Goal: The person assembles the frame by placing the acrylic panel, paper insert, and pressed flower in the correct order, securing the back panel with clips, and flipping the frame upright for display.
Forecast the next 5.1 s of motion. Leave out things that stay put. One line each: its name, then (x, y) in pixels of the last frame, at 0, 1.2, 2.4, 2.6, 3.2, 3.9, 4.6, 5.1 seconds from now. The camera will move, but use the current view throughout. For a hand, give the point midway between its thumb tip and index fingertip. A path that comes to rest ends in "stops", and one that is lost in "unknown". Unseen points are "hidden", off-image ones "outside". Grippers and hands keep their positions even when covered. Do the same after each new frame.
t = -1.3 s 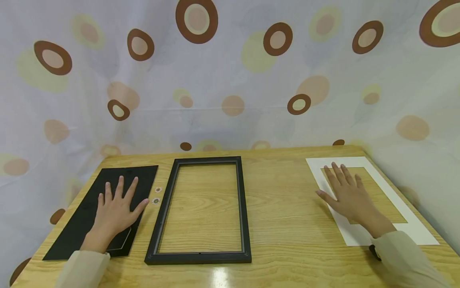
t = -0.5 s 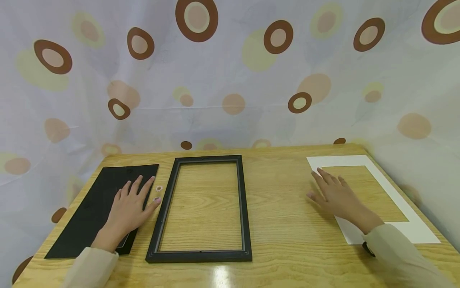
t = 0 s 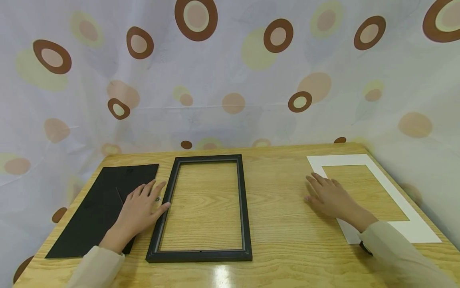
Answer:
left hand: (175, 192) (182, 198) stops

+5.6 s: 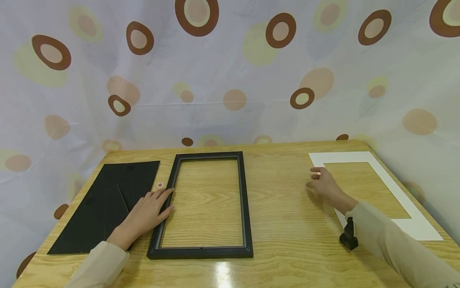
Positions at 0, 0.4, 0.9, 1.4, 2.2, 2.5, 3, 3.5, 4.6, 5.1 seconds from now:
right hand: (311, 175) (312, 174) (311, 178) (313, 175) (313, 173) (314, 171) (315, 170) (312, 167) (308, 168) (311, 164)

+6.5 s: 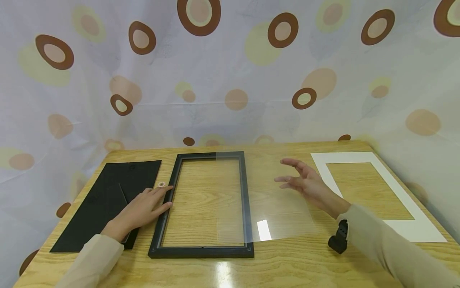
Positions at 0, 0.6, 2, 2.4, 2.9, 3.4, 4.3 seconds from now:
clear acrylic panel: (257, 192) (232, 199) (208, 203) stops
right hand: (286, 168) (263, 178) (242, 184) (241, 183) stops

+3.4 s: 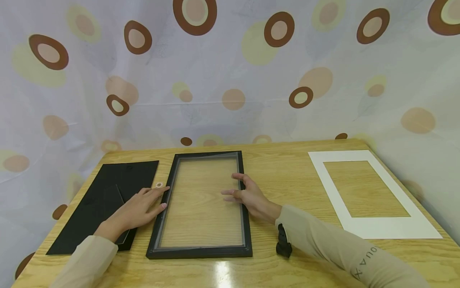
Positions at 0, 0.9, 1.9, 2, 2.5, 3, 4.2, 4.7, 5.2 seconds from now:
right hand: (237, 182) (236, 181) (241, 180) (240, 180) (243, 180) (246, 179) (284, 168) (326, 162) (356, 163)

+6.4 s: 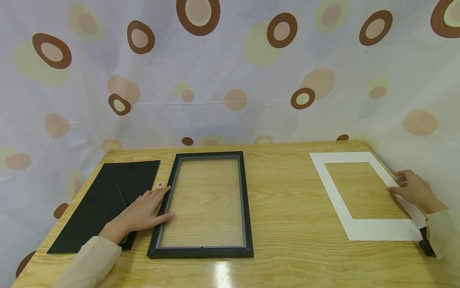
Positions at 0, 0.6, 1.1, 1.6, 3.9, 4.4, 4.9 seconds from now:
white paper mat insert: (369, 190) (369, 190) (369, 190) (369, 187) hidden (297, 183) (272, 186)

